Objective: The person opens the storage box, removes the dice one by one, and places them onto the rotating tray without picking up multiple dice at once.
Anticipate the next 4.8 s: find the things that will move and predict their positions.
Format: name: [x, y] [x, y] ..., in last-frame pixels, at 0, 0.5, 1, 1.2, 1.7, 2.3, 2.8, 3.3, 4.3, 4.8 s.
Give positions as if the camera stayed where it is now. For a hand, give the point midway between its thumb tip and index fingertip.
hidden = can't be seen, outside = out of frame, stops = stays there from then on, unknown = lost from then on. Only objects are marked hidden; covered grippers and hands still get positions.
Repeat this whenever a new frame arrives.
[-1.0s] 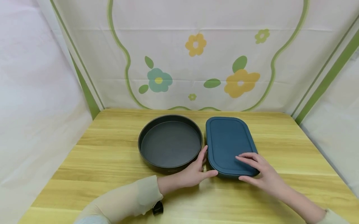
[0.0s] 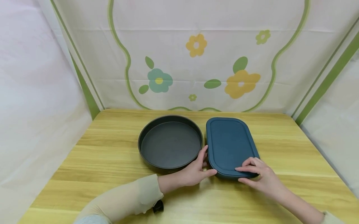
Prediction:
dark blue box lid: [232, 146] [232, 146] [232, 145] [232, 145] [232, 146] [232, 145] [232, 143] [233, 142] [238, 135] [242, 131]
right hand: [237, 178] [238, 178] [239, 177] [240, 177] [239, 178] [240, 177] [242, 173] [243, 169] [254, 156] [266, 147]

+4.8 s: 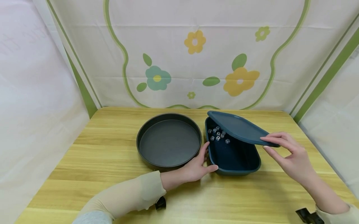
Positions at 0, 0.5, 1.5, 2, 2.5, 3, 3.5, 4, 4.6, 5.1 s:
dark blue box lid: [241, 129] [256, 128] [280, 125] [286, 129] [284, 136] [278, 140] [274, 143] stops
right hand: [265, 145] [273, 140] [304, 134] [307, 142] [311, 155] [302, 165] [292, 173] [291, 169] [283, 158] [272, 148]

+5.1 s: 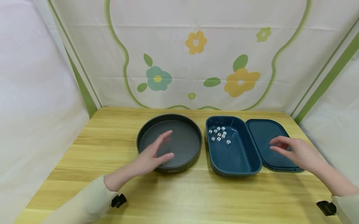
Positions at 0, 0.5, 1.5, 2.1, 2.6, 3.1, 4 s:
small white die: [228, 142] [228, 142] [228, 142] [226, 143] [222, 147] [222, 141] [179, 136]
left hand: [172, 143] [138, 136] unknown
right hand: [273, 149] [258, 138] [231, 140] [226, 145] [222, 148] [222, 142] [179, 138]

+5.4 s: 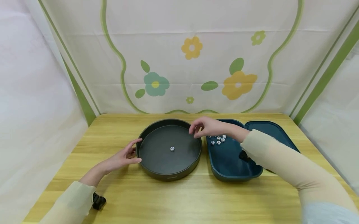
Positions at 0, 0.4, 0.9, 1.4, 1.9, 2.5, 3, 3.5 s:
small white die: [218, 142] [218, 142] [218, 142] [218, 142] [220, 145] [220, 147] [219, 136] [206, 130]
right hand: [192, 136] [210, 137] [223, 138] [222, 144] [220, 148] [220, 149] [219, 138] [206, 132]

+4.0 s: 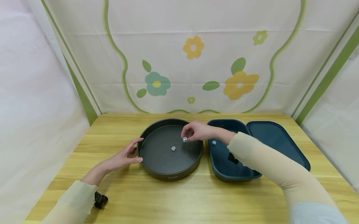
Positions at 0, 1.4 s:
small white die: [185, 139] [180, 150]
right hand: [184, 141] [201, 133]

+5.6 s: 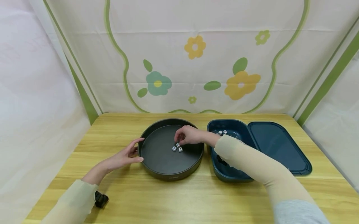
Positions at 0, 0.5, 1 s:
right hand: [177, 144] [184, 141] [205, 142]

